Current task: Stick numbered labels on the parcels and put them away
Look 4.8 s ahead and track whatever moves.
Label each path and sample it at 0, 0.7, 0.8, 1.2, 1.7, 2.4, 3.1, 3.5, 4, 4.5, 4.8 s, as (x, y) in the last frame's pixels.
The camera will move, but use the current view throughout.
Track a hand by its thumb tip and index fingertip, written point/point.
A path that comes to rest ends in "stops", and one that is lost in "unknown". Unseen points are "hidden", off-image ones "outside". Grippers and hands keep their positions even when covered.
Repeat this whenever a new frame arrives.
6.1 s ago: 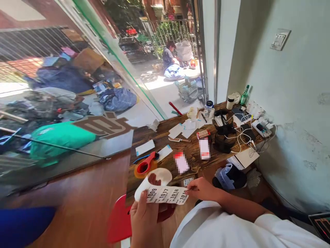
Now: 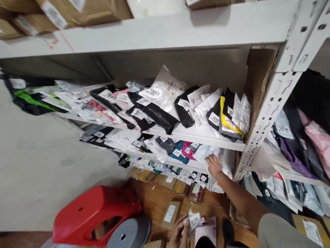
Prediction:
strip of numbered labels: hidden (201, 164) (200, 166) (207, 177) (215, 182) (210, 178) (192, 166) (193, 165) (185, 168) (183, 171) (188, 171)
right hand: (210, 167)/(204, 159) (215, 172)/(214, 167) (214, 173)/(214, 168) (214, 172)/(215, 168) (218, 172)/(219, 168) (213, 168)/(213, 163) (193, 170)/(191, 170) (194, 172)/(191, 170) (197, 158)/(197, 163) (197, 161)/(195, 162) (194, 166)/(196, 161)

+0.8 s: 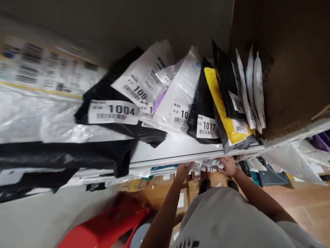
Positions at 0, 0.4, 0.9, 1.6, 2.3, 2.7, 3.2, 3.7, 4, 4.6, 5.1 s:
strip of numbered labels: (198, 165) (209, 174) (219, 175) (213, 174) (191, 179) (192, 178) (182, 183) (181, 186) (187, 184) (208, 182) (209, 175)
number label 1014: hidden hidden hidden hidden hidden hidden (190, 166) (191, 163) (192, 161) (193, 158) (193, 158)
left hand: (194, 162)/(193, 166) (208, 170)/(208, 172) (220, 174)/(217, 175) (212, 171)/(210, 173) (190, 186)/(189, 187) (189, 186)/(190, 186) (179, 187)/(179, 191) (173, 187)/(174, 191) (177, 184)/(179, 185) (205, 169)/(203, 170) (211, 164)/(206, 169)
right hand: (216, 167)/(214, 161) (216, 166)/(216, 161) (221, 166)/(220, 161) (214, 165)/(212, 159) (194, 186)/(191, 187) (196, 186)/(192, 187) (193, 164)/(193, 167) (192, 160)/(190, 161) (190, 166)/(190, 160) (207, 174)/(209, 172) (209, 160)/(210, 161)

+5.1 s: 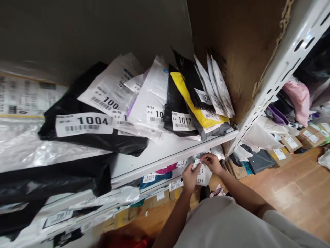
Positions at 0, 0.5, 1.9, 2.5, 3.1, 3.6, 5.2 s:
strip of numbered labels: (202, 174) (194, 179) (210, 184) (212, 186) (277, 231) outside (232, 226)
left hand: (201, 163)/(197, 169) (195, 174)/(193, 179) (211, 179)/(204, 186) (210, 184)/(210, 194) (275, 230)/(279, 240) outside (228, 225)/(231, 226)
right hand: (199, 159)/(200, 161) (195, 157)/(200, 150) (219, 155)/(218, 154) (220, 167)/(213, 167) (273, 223)/(270, 218) outside (231, 219)/(232, 218)

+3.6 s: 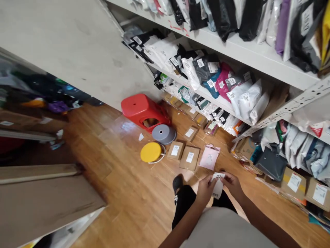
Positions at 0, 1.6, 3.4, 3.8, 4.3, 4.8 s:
strip of numbered labels: (218, 185) (200, 170) (193, 170) (193, 170) (194, 165) (195, 161)
pink mailer bag: (209, 157) (209, 157) (208, 159) (207, 160) (205, 160) (215, 161)
number label 1021: hidden hidden (206, 172) (207, 168) (206, 167) (216, 170)
left hand: (217, 177)/(217, 183) (198, 166)/(199, 169) (199, 169)/(198, 169) (200, 170)/(199, 169) unknown
right hand: (220, 178)/(218, 174) (203, 166)/(204, 167) (206, 171)/(208, 173) (207, 168)/(208, 170) (206, 167)/(206, 162) (213, 169)/(217, 167)

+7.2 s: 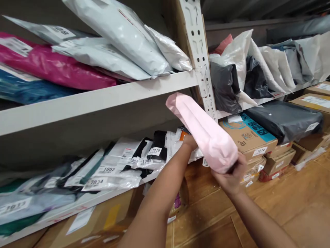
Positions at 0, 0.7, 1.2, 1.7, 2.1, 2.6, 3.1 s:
strip of numbered labels: hidden hidden (197, 171) (190, 243) outside outside outside
pink mailer bag: (204, 132) (190, 125) (198, 128) (204, 130) stops
right hand: (209, 163)/(228, 151) (198, 144)/(204, 131) (201, 147)/(209, 137) (197, 211)/(193, 211) outside outside outside

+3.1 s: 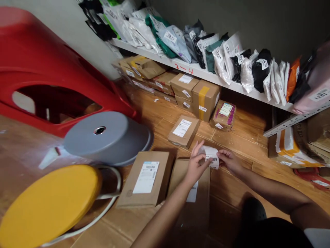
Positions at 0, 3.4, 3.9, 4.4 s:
strip of numbered labels: (210, 158) outside (81, 230) (84, 230)
cardboard box with white shipping label: (146, 180) (146, 180) (149, 170) (143, 170)
left hand: (213, 157)/(209, 162) (124, 238)/(125, 233) (125, 202)/(146, 184) (138, 206)/(149, 190)
right hand: (217, 153)/(217, 157) (151, 231)/(148, 228) (167, 192)/(168, 193) (144, 218)/(150, 206)

